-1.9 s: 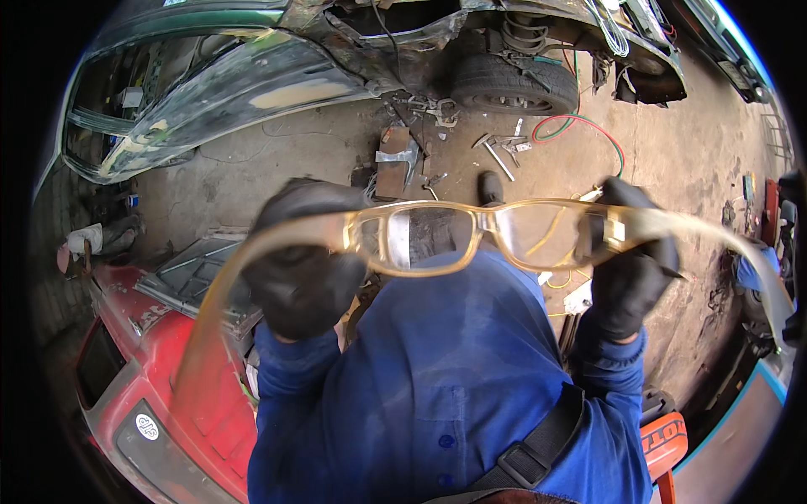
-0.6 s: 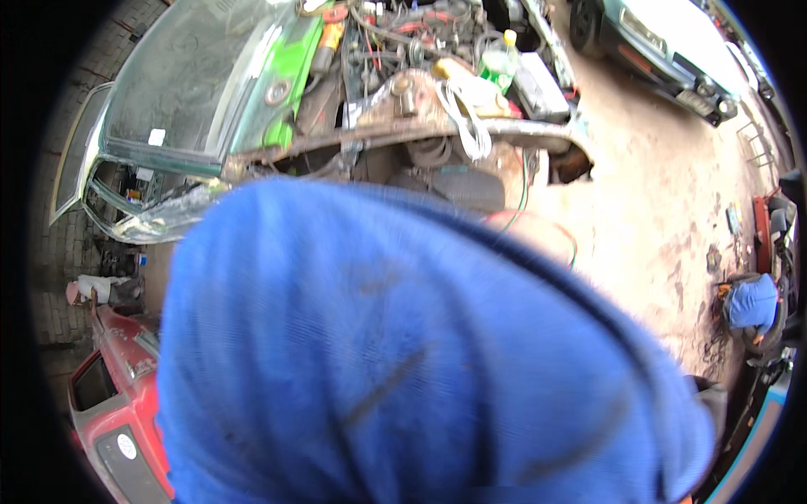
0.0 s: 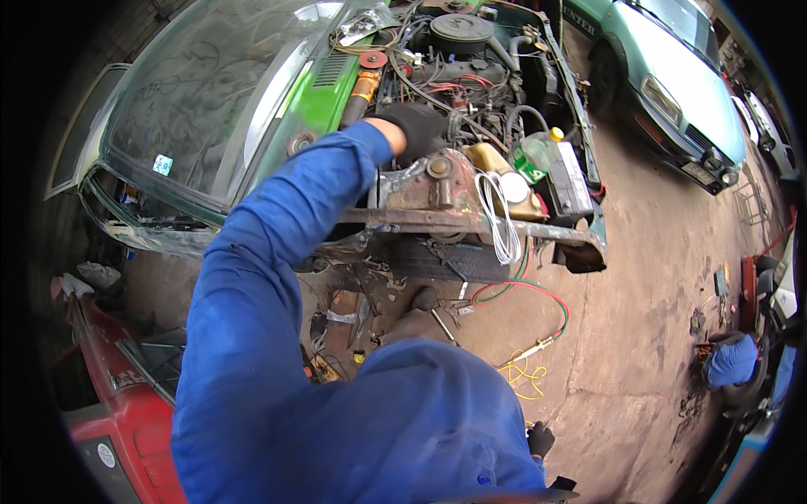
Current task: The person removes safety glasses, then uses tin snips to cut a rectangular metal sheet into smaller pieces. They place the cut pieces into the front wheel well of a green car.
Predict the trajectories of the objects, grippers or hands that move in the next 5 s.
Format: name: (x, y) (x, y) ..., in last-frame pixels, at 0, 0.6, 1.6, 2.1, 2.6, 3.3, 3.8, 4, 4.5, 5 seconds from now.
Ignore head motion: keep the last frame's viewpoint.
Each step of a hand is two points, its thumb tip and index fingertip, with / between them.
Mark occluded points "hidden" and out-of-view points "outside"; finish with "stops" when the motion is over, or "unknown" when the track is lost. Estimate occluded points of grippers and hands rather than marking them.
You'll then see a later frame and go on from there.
metal try square: hidden hidden hidden hidden hidden (367, 35) outside outside (207, 172) (286, 357)
orange angle grinder with red disc: (363, 88) (364, 92) (360, 101) stops
left hand: (441, 149)/(435, 140) (355, 126)/(362, 109) (359, 148)/(357, 110) (376, 57)/(369, 56) (393, 75)/(384, 70) (345, 19)/(353, 24) outside outside (152, 172)/(192, 108) (306, 360)/(311, 335)
right hand: (536, 421)/(532, 427) (518, 378)/(514, 385) (520, 376)/(514, 383) (504, 397)/(509, 401) (510, 395)/(504, 405) (506, 394)/(502, 401) (520, 389)/(510, 396) (527, 385)/(520, 391) (546, 367)/(542, 369) (497, 353)/(496, 336)

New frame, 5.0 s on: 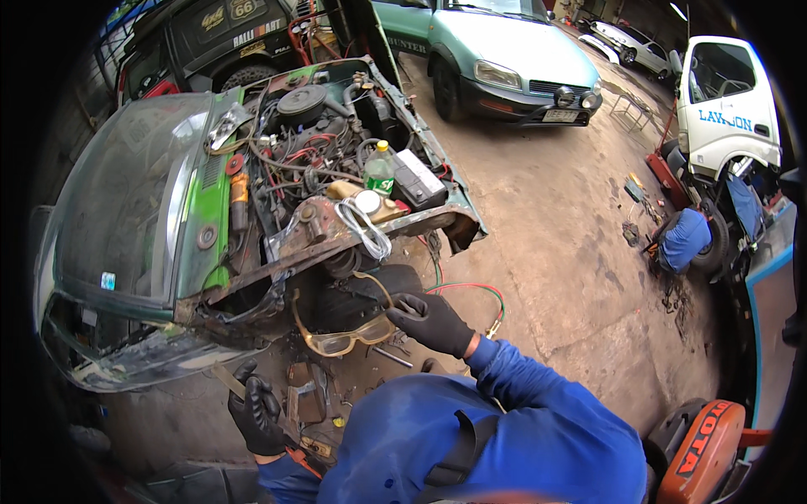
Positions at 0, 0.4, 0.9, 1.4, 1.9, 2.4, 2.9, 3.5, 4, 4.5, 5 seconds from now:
amber-framed safety glasses: (351, 335) (254, 453) (264, 480) (259, 502) outside hidden hidden hidden hidden hidden hidden
metal try square: (235, 384) (224, 476) outside outside outside outside outside outside outside outside outside
thin metal scriber: hidden hidden hidden (219, 419) hidden hidden hidden hidden outside outside outside
left hand: (249, 378)/(249, 362) (238, 476)/(226, 448) outside outside outside unknown
right hand: (391, 315)/(390, 307) (272, 417)/(275, 404) (257, 444)/(251, 435) (236, 441)/(225, 426) (219, 474)/(199, 466) unknown

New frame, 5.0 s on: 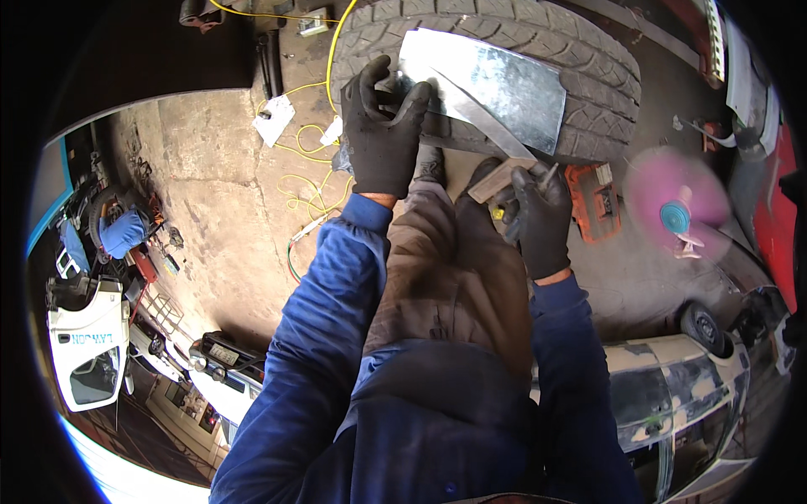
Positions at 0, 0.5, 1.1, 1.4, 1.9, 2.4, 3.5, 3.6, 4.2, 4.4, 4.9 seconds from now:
thin metal scriber: (550, 176) (546, 167) (547, 163) (546, 163) (543, 159) (545, 161) stops
right hand: (517, 172)/(512, 169) (519, 158)/(511, 158) (524, 153)/(512, 164) (524, 151)/(510, 162) (519, 150)/(507, 156) (517, 154)/(508, 159) (522, 155)/(509, 167) (522, 155)/(509, 167) (522, 150)/(510, 163) (523, 151)/(512, 161) (521, 161)/(512, 164)

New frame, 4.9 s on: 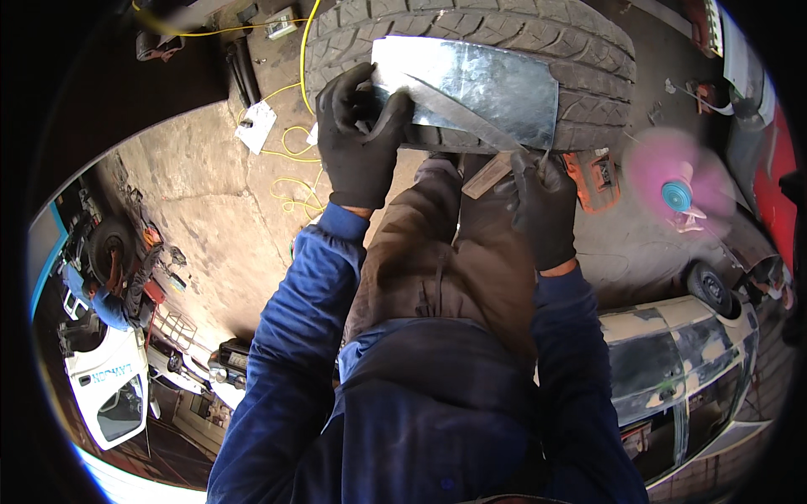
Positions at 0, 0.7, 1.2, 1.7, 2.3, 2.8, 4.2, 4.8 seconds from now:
metal try square: (473, 123) (472, 118) (472, 114) (476, 114) (469, 111) (480, 123) (496, 140) (499, 144)
thin metal scriber: (545, 159) (551, 159) (557, 156) (562, 155) (558, 157) (548, 158) (549, 169) (451, 67)
left hand: (406, 99)/(371, 72) (408, 95)/(373, 67) (414, 93)/(381, 62) (415, 89)/(385, 61) (415, 88)/(388, 61) (414, 91)/(387, 58) (480, 125)/(387, 60) (484, 122)/(393, 56)
right hand: (517, 157)/(507, 159) (519, 156)/(515, 158) (529, 152)/(516, 161) (531, 154)/(521, 164) (528, 153)/(519, 165) (519, 156)/(510, 162) (522, 172)/(520, 177) (478, 87)/(476, 56)

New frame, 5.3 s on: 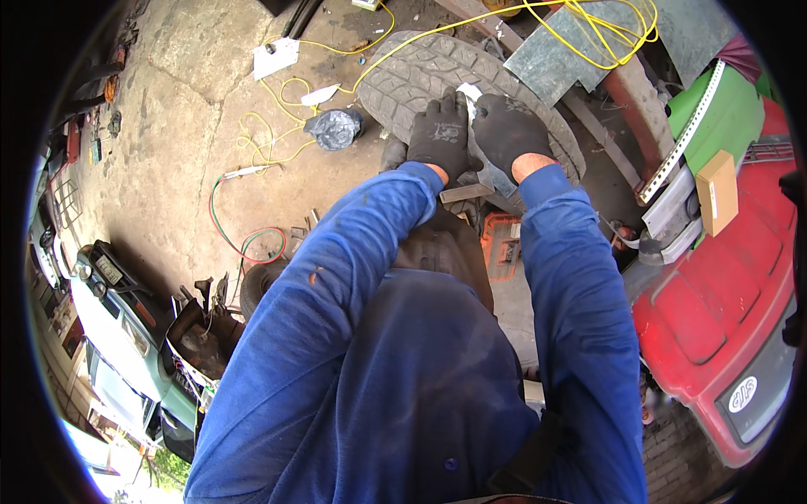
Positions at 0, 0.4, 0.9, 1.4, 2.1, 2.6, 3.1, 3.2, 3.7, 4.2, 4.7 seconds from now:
metal try square: (477, 184) (476, 180) (479, 178) (472, 185) (479, 188) (484, 190) (467, 187) (470, 186) (492, 185) (544, 118) (611, 53)
thin metal scriber: (475, 105) (494, 175) (505, 220) (488, 154) (507, 191) (517, 212) (517, 204) (517, 203) (518, 194) (579, 137) (618, 91)
left hand: (474, 160)/(458, 95) (474, 163)/(455, 94) (475, 161)/(456, 95) (475, 162)/(457, 94) (478, 159)/(460, 98) (479, 165)/(462, 96) (475, 155)/(457, 89) (473, 150)/(453, 88) (449, 118)/(425, 80) (442, 122)/(423, 91) (441, 137)/(429, 97)
right hand: (479, 118)/(485, 108) (495, 190)/(501, 178) (505, 231)/(512, 219) (494, 167)/(497, 154) (495, 147)/(499, 134) (520, 232)/(520, 221) (485, 185)/(478, 178) (480, 186)/(473, 180) (495, 199)/(494, 203) (561, 147)/(560, 151) (597, 76)/(593, 75)

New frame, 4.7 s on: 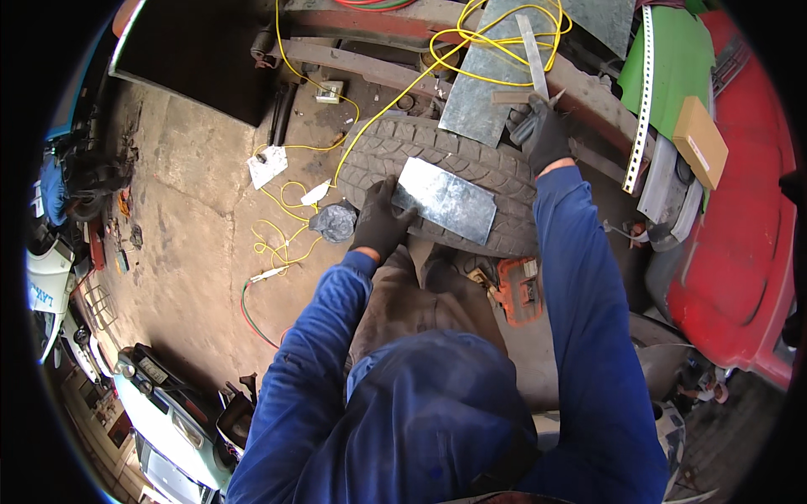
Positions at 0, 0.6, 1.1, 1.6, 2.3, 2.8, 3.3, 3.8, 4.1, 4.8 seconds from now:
metal try square: (535, 66) (527, 54) (528, 50) (525, 48) hidden hidden hidden hidden hidden hidden
left hand: (412, 209)/(391, 176) (411, 218)/(396, 180) (410, 218)/(396, 181) (406, 217)/(396, 180) (404, 212)/(395, 180) (388, 196)/(385, 172) (385, 155)/(386, 133) (378, 244)/(380, 234) (456, 301)/(458, 289) (441, 313)/(445, 303)
right hand: (532, 94)/(528, 95) (508, 89)/(523, 77) (505, 92)/(523, 77) (506, 89)/(524, 86) (512, 111)/(526, 94) (524, 288)/(532, 279) (363, 372)/(371, 369) (295, 373)/(296, 370) (298, 370)/(298, 366) (287, 359)/(286, 354)

